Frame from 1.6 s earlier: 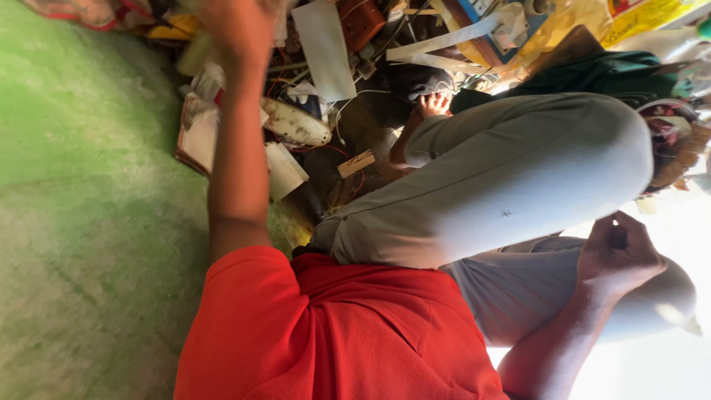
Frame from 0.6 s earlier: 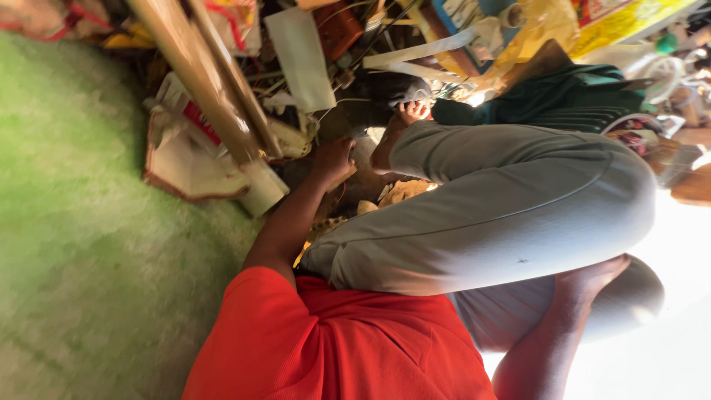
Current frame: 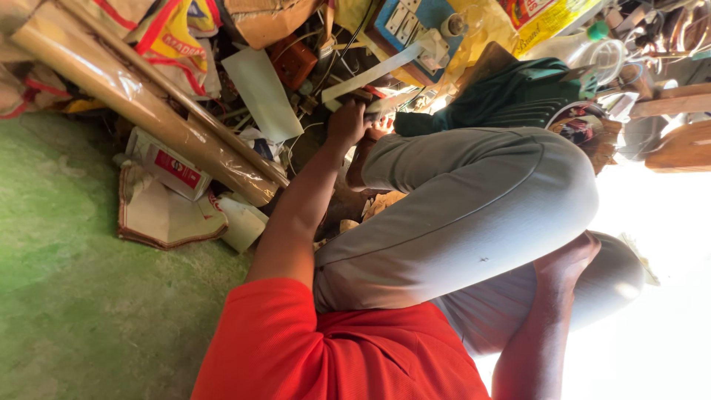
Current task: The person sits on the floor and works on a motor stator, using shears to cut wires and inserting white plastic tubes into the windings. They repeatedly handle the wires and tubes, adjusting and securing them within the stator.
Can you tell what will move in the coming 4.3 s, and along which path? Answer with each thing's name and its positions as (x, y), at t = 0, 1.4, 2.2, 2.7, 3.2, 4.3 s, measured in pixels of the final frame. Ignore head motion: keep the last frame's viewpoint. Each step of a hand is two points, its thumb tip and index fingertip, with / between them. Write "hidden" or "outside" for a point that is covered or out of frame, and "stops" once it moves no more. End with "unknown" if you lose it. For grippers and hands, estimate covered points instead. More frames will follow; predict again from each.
small flat wooden piece: (388, 103) (386, 94) (338, 25) (354, 8) stops
blue switchboard with bulb: (414, 34) (414, 34) (414, 34) (443, 29) (334, 61) hidden
yellow plastic bag of sleeves: (472, 39) (472, 39) (472, 39) (472, 39) (472, 39) outside
left hand: (372, 124)/(366, 110) (387, 116)/(386, 113) (367, 54)/(356, 35) (407, 17)/(393, 20) (307, 84)/(315, 83) (471, 52)/(493, 43)
right hand: (543, 220)/(552, 235) (546, 209)/(547, 211) (564, 207)/(571, 204) (571, 211)/(578, 208) stops

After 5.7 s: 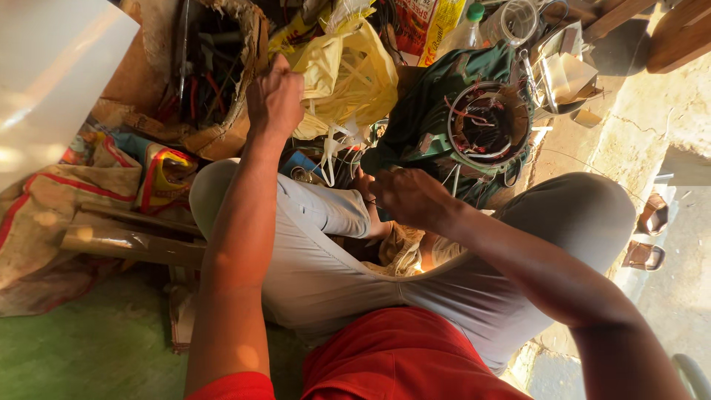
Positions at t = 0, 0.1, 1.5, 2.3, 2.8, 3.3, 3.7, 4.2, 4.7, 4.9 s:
yellow plastic bag of sleeves: (339, 78) (341, 79) (242, 65) (293, 54) (312, 81) (333, 104) (344, 113) stops
thin white plastic tube: hidden hidden hidden hidden hidden hidden (470, 235) (523, 227) (547, 241) (549, 264)
left hand: (295, 98)/(297, 97) (297, 96)/(301, 100) (139, 32)/(69, 27) (235, 21)/outside (262, 40)/(258, 25) (387, 143)/(386, 121) (443, 173)/(439, 148) (476, 214)/(505, 207) (482, 236)/(511, 225) (479, 239)/(511, 231)
right hand: (398, 192)/(380, 174) (384, 188)/(372, 171) (312, 130)/(315, 118) (337, 94)/(341, 84) (346, 155)/(343, 145) (391, 261)/(386, 256) (518, 240)/(514, 238) (564, 226)/(565, 210) (538, 243)/(540, 237) (543, 257)/(556, 246)

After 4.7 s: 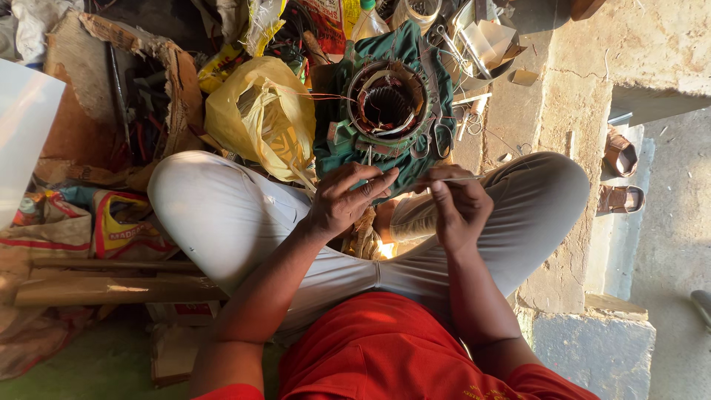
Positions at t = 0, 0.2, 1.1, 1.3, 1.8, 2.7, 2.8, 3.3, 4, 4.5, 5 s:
thin white plastic tube: (439, 181) (439, 200) (410, 200) (409, 206) (406, 199) (413, 201) (412, 201) (427, 180) (404, 144) (369, 137) (370, 132)
left hand: (387, 193)/(398, 172) (386, 197)/(400, 178) (387, 198)/(400, 183) (385, 197)/(401, 181) (383, 195)/(402, 176) (393, 196)/(400, 187) (393, 197)/(401, 186) (383, 170)/(404, 152) (375, 146)/(382, 119) (367, 149)/(357, 104) (365, 151)/(358, 108)
right hand: (432, 185)/(431, 178) (436, 196)/(437, 181) (418, 207)/(416, 196) (418, 210)/(419, 202) (415, 205)/(417, 197) (423, 206)/(424, 200) (420, 206)/(422, 200) (431, 183)/(434, 181) (405, 148)/(406, 144) (385, 132)/(378, 125) (390, 123)/(381, 125)

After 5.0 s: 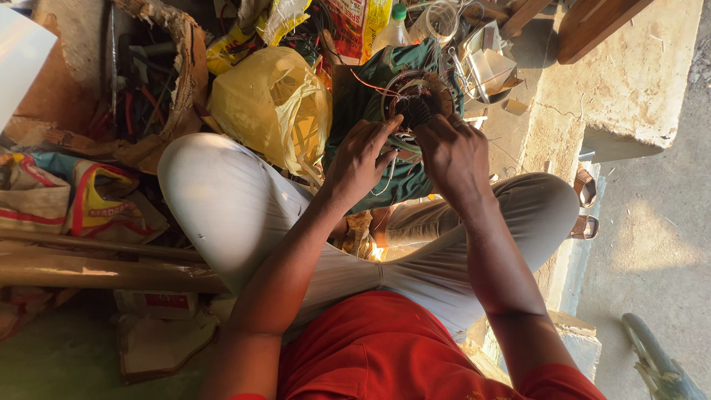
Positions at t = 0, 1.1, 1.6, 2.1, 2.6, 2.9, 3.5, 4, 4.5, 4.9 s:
thin white plastic tube: (405, 138) (461, 158) (449, 155) (446, 165) (443, 165) (442, 173) (374, 152) (384, 153) (422, 212) (408, 211)
large metal shears: (461, 133) (461, 133) (461, 133) (461, 133) (461, 133) (461, 133) (445, 127) (474, 192) (425, 237) (425, 225)
left hand: (395, 156)/(400, 112) (407, 140)/(405, 134) (422, 153)/(436, 140) (398, 146)/(411, 136) (399, 151)/(412, 143) (407, 163)/(423, 156) (371, 174)/(374, 164) (366, 169)/(363, 175) (416, 215)/(413, 215) (421, 216)/(417, 208)
right hand: (426, 131)/(417, 132) (468, 163)/(470, 155) (465, 157)/(466, 157) (456, 165)/(457, 163) (445, 172)/(446, 167) (435, 180)/(440, 171) (431, 146)/(445, 131) (470, 218)/(450, 213) (401, 299)/(415, 248) (417, 290)/(409, 239)

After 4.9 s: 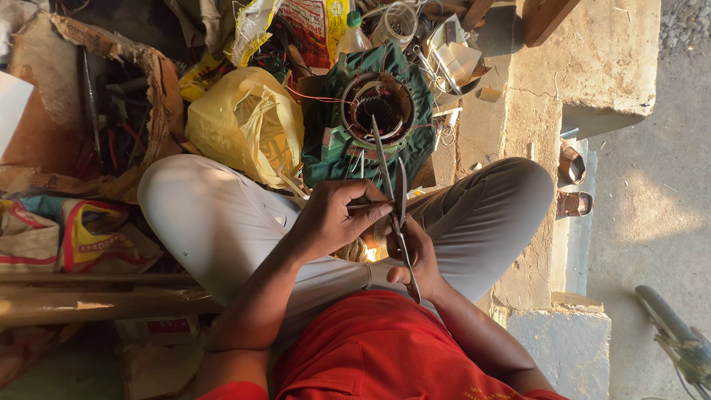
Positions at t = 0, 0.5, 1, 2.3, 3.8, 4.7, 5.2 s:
thin white plastic tube: (375, 204) (378, 205) (377, 209) (330, 177) (426, 185) (417, 189) (411, 191)
large metal shears: (398, 218) (393, 220) (394, 218) (417, 153) (410, 167) stops
left hand: (387, 208)/(384, 201) (386, 204)/(371, 189) (384, 209)/(369, 195) (325, 174)/(318, 164) (384, 182)/(406, 171) (384, 185)/(407, 176) (388, 193)/(407, 186)
right hand: (395, 280)/(387, 234) (397, 286)/(378, 226) (399, 288)/(386, 239) (405, 184)/(404, 165) (435, 190)/(438, 183) (426, 193)/(425, 185) (423, 199)/(416, 189)

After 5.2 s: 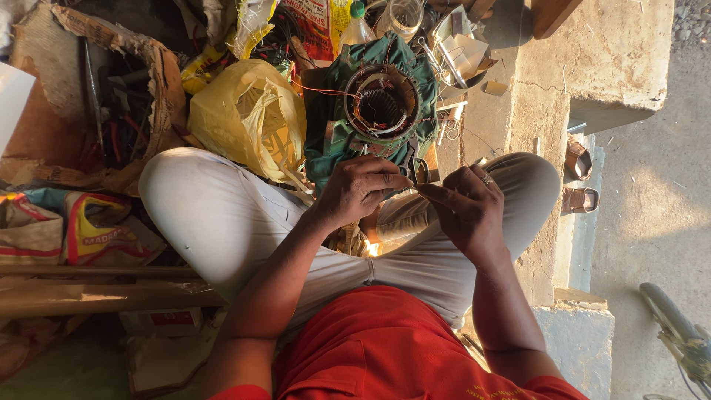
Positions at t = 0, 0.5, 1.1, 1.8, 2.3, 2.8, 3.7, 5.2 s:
green motor stator with copper windings: (381, 102) (381, 102) (381, 102) (380, 104) (375, 102) (380, 106) (381, 103) (381, 86)
thin white plastic tube: (416, 187) (416, 187) (424, 172) (391, 142) (379, 132) (402, 143) (385, 130) (370, 116)
left hand: (392, 188)/(411, 181) (395, 190)/(411, 182) (385, 165)/(393, 152) (367, 143)/(365, 116) (367, 143)/(365, 116) (371, 141)/(378, 128) (364, 128)/(366, 119) (380, 147)/(367, 130)
right hand: (427, 195)/(421, 185) (425, 196)/(420, 186) (426, 178)/(423, 171) (405, 149)/(393, 138) (396, 133)/(390, 125) (411, 150)/(418, 143) (402, 132)/(408, 129) (400, 111)/(382, 105)

